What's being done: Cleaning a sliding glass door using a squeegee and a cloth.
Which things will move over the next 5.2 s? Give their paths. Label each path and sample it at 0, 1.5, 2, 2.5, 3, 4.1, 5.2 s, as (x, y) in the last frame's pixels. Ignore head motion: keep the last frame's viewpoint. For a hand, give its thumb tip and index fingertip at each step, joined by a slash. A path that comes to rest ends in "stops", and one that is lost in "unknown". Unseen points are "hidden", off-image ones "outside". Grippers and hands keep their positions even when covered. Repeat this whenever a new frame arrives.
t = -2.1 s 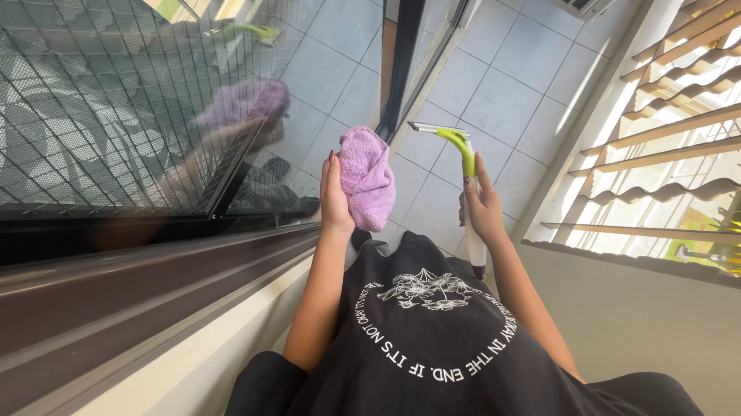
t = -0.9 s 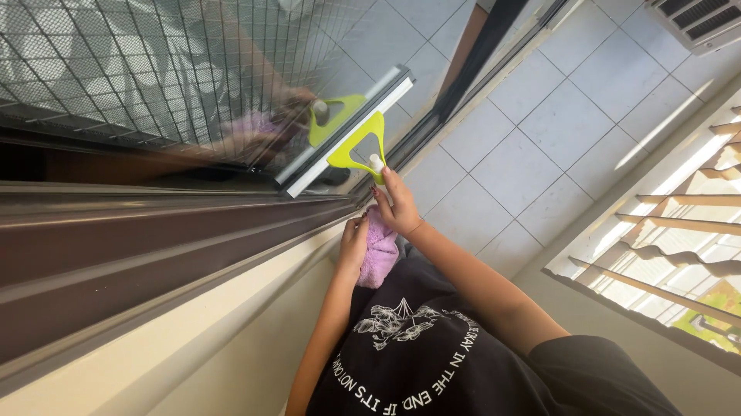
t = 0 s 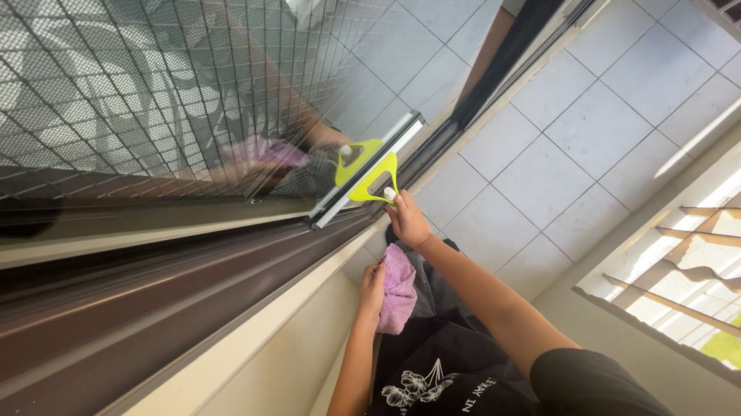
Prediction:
green and white spray squeegee: (380, 185) (497, 228) (464, 230) (460, 236) (524, 228) (457, 136) (449, 141)
purple cloth: (396, 289) (436, 199) (432, 191) (402, 199) (406, 188) (402, 234) (403, 221)
left hand: (381, 265)/(386, 268) (429, 185)/(428, 184) (422, 197)/(423, 199) (383, 198)/(379, 197) (386, 186)/(380, 185) (381, 220)/(386, 215) (381, 207)/(389, 203)
right hand: (387, 208)/(397, 189) (507, 249)/(498, 225) (476, 259)/(483, 229) (472, 265)/(479, 236) (524, 246)/(534, 217) (467, 174)/(488, 146) (456, 178)/(466, 150)

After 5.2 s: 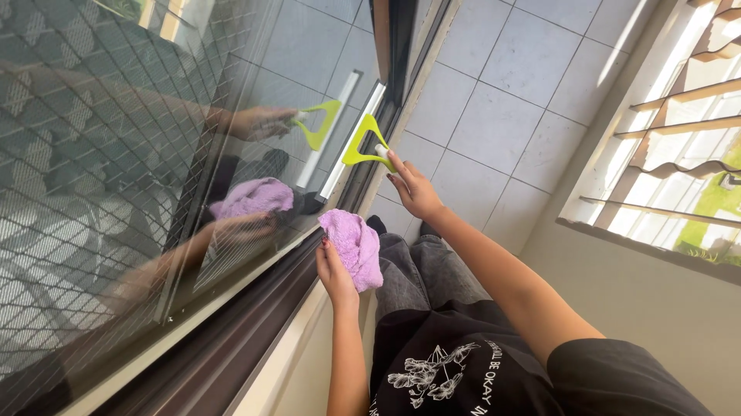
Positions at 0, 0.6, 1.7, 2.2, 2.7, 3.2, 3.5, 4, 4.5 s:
green and white spray squeegee: (370, 148) (377, 76) (369, 155) (351, 225) (327, 247) (403, 238) (410, 258) (396, 252) (363, 260)
purple cloth: (353, 247) (350, 234) (340, 246) (343, 264) (359, 281) (345, 276) (358, 259) (375, 270) (408, 258)
left hand: (325, 243)/(334, 234) (324, 228)/(333, 223) (313, 241)/(322, 235) (320, 261)/(328, 258) (338, 275)/(344, 273) (327, 275)/(328, 269) (346, 246)/(343, 248) (343, 256)/(349, 249) (392, 266)/(394, 253)
right hand: (393, 180)/(390, 152) (401, 110)/(400, 77) (376, 182)/(382, 156) (359, 240)/(358, 217) (366, 254)/(349, 255) (415, 247)/(403, 233) (425, 270)/(412, 251) (410, 269)/(406, 245) (394, 281)/(393, 275)

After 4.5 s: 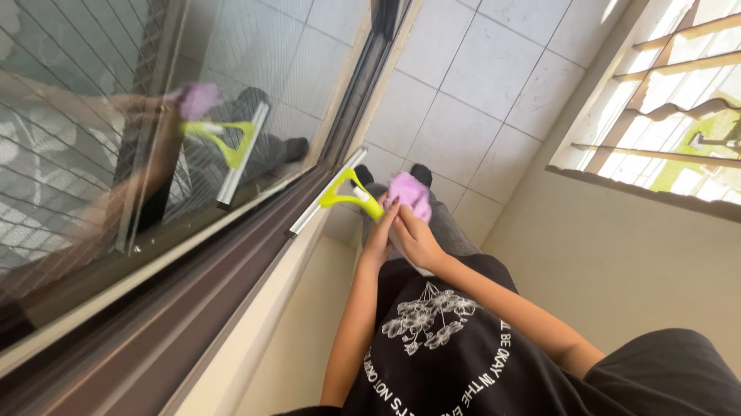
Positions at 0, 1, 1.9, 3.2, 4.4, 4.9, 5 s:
green and white spray squeegee: (361, 199) (353, 266) (343, 273) (355, 231) (355, 259) (364, 210) (365, 216)
purple cloth: (409, 196) (390, 191) (307, 160) (300, 168) (319, 141) (342, 116) (342, 119)
left hand: (392, 205)/(393, 193) (375, 250)/(366, 224) (359, 249)/(345, 239) (360, 214)/(356, 212) (366, 220)/(356, 218) (351, 156)/(345, 157) (342, 163)/(337, 163)
right hand: (395, 220)/(393, 214) (405, 170)/(389, 175) (315, 152)/(298, 152) (312, 148)/(294, 146) (328, 134)/(319, 129) (344, 113)/(335, 112) (344, 116)/(334, 115)

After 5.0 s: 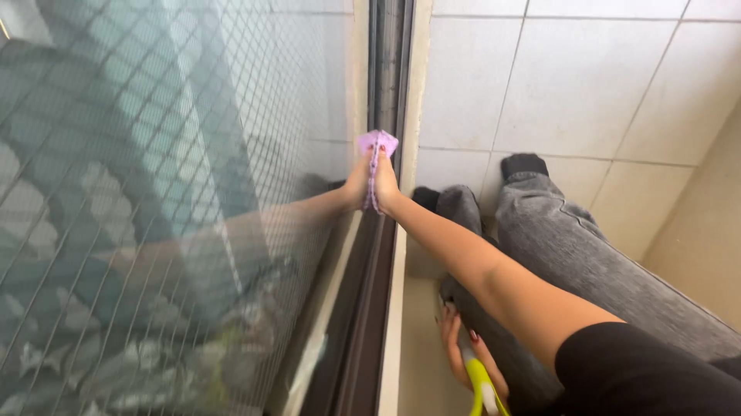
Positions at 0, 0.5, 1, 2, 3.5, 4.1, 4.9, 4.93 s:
green and white spray squeegee: (479, 379) (480, 390) outside (452, 395) (442, 394) outside hidden hidden
purple cloth: (381, 156) (380, 211) (384, 119) (383, 8) (387, 58) hidden hidden hidden
left hand: (405, 273)/(397, 259) (362, 237)/(369, 219) (354, 136)/(380, 131) (360, 55)/(371, 33) (339, 49)/(365, 57) outside unknown
right hand: (382, 153)/(366, 152) (384, 197)/(366, 199) (381, 134)/(373, 114) (380, 47)/(377, 10) (405, 25)/(370, 30) unknown

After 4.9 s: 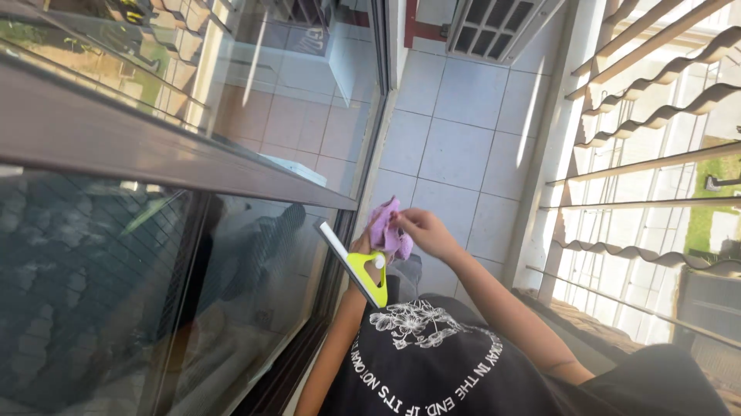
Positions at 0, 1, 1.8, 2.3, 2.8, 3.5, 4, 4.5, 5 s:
green and white spray squeegee: (369, 272) (408, 148) (402, 120) (437, 83) (408, 72) (412, 65) (312, 53) (272, 67) (169, 63)
purple cloth: (390, 230) (420, 118) (415, 92) (455, 73) (431, 54) (387, 15) (300, 26) (262, 39) (132, 19)
sliding glass door with black handle: (255, 98) (255, 98) outside outside (246, 95) (254, 115) (228, 90) stops
left hand: (395, 239)/(377, 213) (427, 130)/(418, 127) (423, 96)/(412, 94) (448, 77)/(448, 92) (444, 73)/(436, 77) (398, 29)/(387, 34) (312, 25)/(311, 28) (266, 38)/(253, 46) (154, 34)/(137, 69)

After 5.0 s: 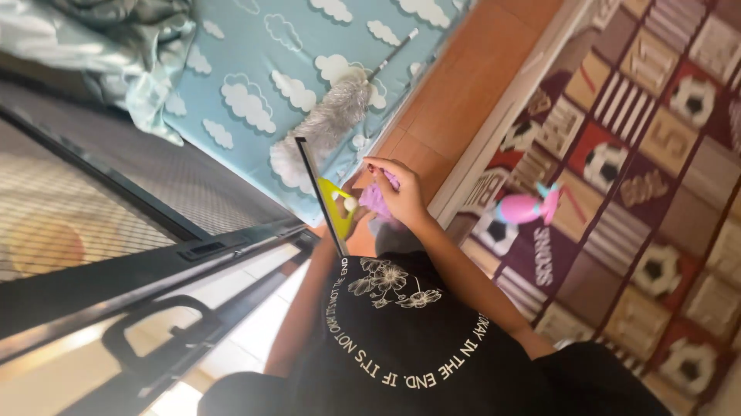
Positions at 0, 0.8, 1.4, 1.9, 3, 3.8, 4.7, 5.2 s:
green and white spray squeegee: (339, 207) (331, 154) (274, 130) (289, 133) (314, 185) (322, 188) (326, 220) (328, 231)
purple cloth: (377, 196) (361, 167) (319, 138) (331, 126) (356, 179) (364, 182) (360, 201) (362, 207)
sliding glass door with black handle: (145, 335) (145, 335) (145, 335) (145, 335) (150, 327) (156, 337) (223, 387) outside
left hand: (369, 204)/(350, 170) (355, 159)/(342, 146) (296, 150)/(262, 148) (300, 227)/(286, 230) (159, 283)/(140, 311) (173, 306)/(163, 317) (281, 374)/(275, 383) outside
right hand: (374, 173)/(367, 160) (330, 160)/(309, 122) (281, 133)/(273, 124) (290, 134)/(282, 132) (324, 205)/(316, 187) (334, 202)/(325, 192) (341, 228)/(328, 215) (347, 232)/(329, 228)

